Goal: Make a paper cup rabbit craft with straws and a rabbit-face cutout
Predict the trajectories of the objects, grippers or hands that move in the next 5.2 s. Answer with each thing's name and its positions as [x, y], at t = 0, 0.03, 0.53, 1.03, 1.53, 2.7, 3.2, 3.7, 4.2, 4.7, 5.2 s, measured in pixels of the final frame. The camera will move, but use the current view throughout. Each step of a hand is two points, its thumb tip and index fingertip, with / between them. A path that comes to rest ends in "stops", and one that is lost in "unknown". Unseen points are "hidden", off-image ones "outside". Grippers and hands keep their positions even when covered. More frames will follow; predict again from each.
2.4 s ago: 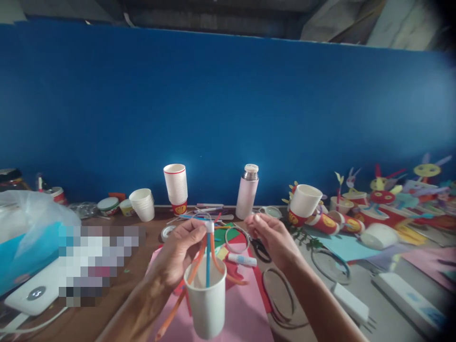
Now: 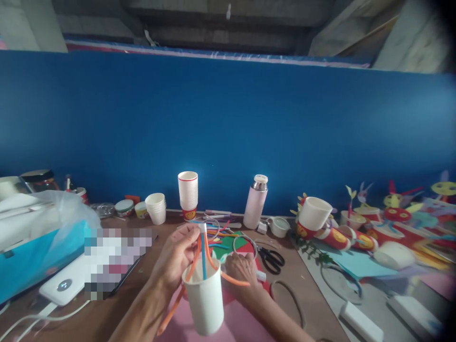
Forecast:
white paper cup with orange and blue straws: [204, 296] [205, 301] [214, 314] [217, 312] [220, 310] [216, 314] [216, 315] [217, 321] [228, 324] [228, 323] [227, 321]
pale green rabbit-face cutout: [226, 259] [225, 260] [226, 256] [214, 256] [213, 273] [212, 253] [208, 253] [213, 258] [231, 267] [231, 269] [227, 264]
left hand: [200, 229]/[203, 233] [201, 232]/[203, 236] [211, 264]/[212, 267] unknown
right hand: [224, 271]/[228, 270] [224, 271]/[227, 269] [235, 251]/[237, 250] [231, 259]/[230, 262] [234, 280]/[229, 282] [244, 243]/[241, 252] [250, 272]/[252, 273] [252, 264]/[251, 271] [233, 273]/[220, 269] [236, 259]/[229, 269] [232, 270]/[236, 280]

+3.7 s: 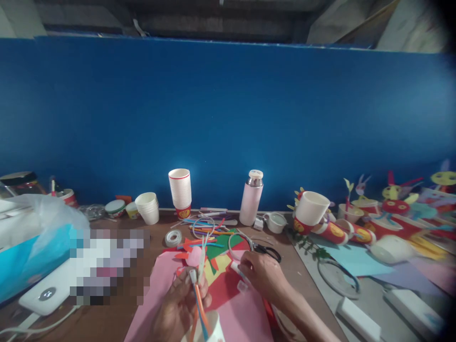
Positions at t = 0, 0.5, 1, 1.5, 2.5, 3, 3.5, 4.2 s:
white paper cup with orange and blue straws: [205, 331] [217, 334] [217, 332] [216, 329] [218, 330] [222, 330] [205, 326] [210, 328]
pale green rabbit-face cutout: [202, 261] [221, 272] [222, 272] [218, 266] [222, 255] [225, 253] [241, 241] [236, 249]
left hand: [195, 278]/[195, 283] [208, 286]/[211, 287] [215, 285]/[215, 289] [214, 281]/[212, 283] [211, 282]/[211, 282] [219, 288]/[220, 277] [206, 276]/[205, 272] [213, 280]/[212, 281]
right hand: [246, 264]/[245, 271] [222, 278]/[209, 274] [226, 262]/[220, 272] [223, 273]/[228, 283] [227, 260]/[227, 265] [228, 258]/[229, 264] [249, 245]/[250, 252] [244, 251]/[247, 254]

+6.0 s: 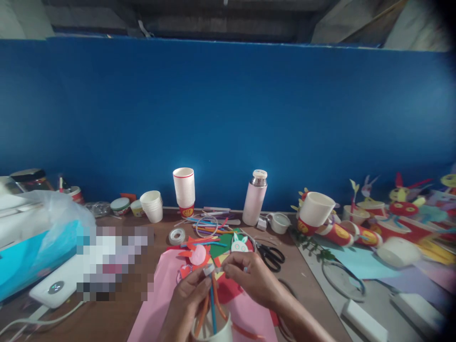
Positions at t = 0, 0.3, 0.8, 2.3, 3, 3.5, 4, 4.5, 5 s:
white paper cup with orange and blue straws: [213, 325] [213, 325] [212, 321] [219, 330] [218, 328] [220, 332] [224, 316] [221, 318] [222, 313]
left hand: [216, 278]/[217, 266] [216, 277]/[216, 266] [214, 276]/[214, 266] [222, 284]/[223, 274] [222, 281]/[222, 274] [230, 286]/[231, 285] [242, 269]/[242, 275] [242, 282]/[240, 288] [242, 278]/[245, 284]
right hand: [228, 268]/[225, 278] [232, 263]/[231, 272] [237, 259]/[237, 269] [230, 282]/[228, 288] [243, 277]/[230, 282] [242, 286]/[223, 288] [246, 265]/[239, 267] [244, 263]/[241, 267] [246, 257]/[245, 258]

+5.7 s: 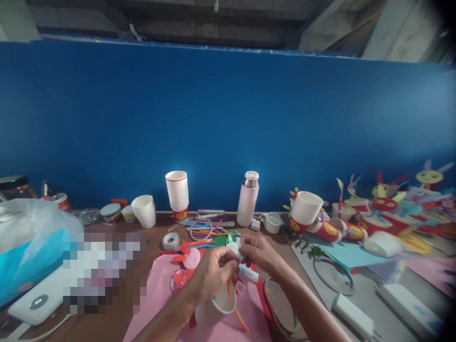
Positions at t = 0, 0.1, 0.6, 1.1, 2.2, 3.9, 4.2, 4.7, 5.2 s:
white paper cup with orange and blue straws: [216, 302] [216, 301] [218, 288] [219, 283] [224, 285] [231, 279] [234, 286] [233, 292] [231, 284]
left hand: [239, 262]/[241, 267] [240, 260]/[243, 262] [237, 247]/[239, 242] [232, 242]/[232, 239] [237, 245]/[239, 239] unknown
right hand: [242, 251]/[242, 252] [243, 251]/[242, 252] [243, 237]/[245, 247] [237, 241]/[234, 244] [236, 241]/[235, 249] [232, 243]/[232, 243] [232, 252]/[232, 249] [231, 262]/[225, 255] [236, 241]/[235, 242]

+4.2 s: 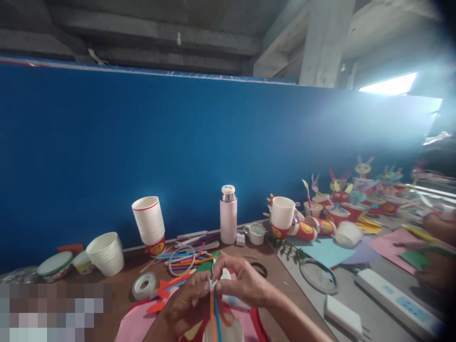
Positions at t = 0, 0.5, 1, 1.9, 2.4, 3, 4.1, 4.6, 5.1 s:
white paper cup with orange and blue straws: [222, 332] outside [219, 330] [201, 320] [193, 312] [151, 269] [154, 277] [160, 295] [199, 334]
white tape roll: [145, 285] [145, 285] [145, 285] [145, 285] [145, 285] [145, 285] hidden hidden [220, 250]
left hand: [214, 284]/[215, 284] [213, 299]/[217, 291] [216, 268]/[218, 271] [203, 258]/[202, 257] [191, 252]/[191, 252] [125, 240]/[127, 235] [127, 240]/[128, 236] [146, 239]/[149, 239] [205, 263]/[206, 263]
right hand: [215, 286]/[215, 281] [213, 302]/[206, 294] [218, 270]/[219, 272] [226, 258]/[222, 258] [241, 243]/[246, 255] [239, 255]/[238, 258] unknown

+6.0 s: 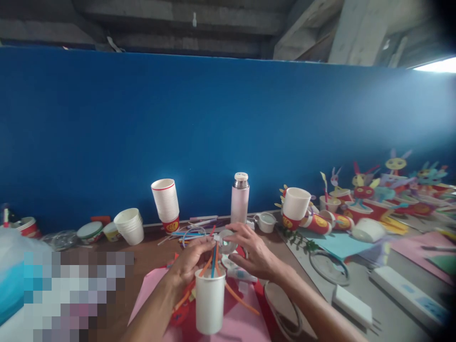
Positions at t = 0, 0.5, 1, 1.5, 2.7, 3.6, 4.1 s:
white paper cup with orange and blue straws: [209, 300] [205, 293] [210, 295] [209, 294] [206, 284] [206, 290] [203, 300]
white tape roll: [227, 240] [229, 240] [230, 245] [228, 245] [226, 246] [219, 252] [224, 259]
left hand: [217, 242]/[217, 243] [212, 238]/[217, 236] [214, 238]/[218, 235] [212, 236]/[212, 234] [208, 231]/[212, 230] [211, 233]/[216, 232] [214, 238]/[218, 242]
right hand: [233, 255]/[223, 242] [234, 246]/[237, 247] [230, 251]/[237, 251] [229, 254]/[234, 251] [227, 256]/[231, 253] [227, 255]/[225, 245] [232, 242]/[217, 246]

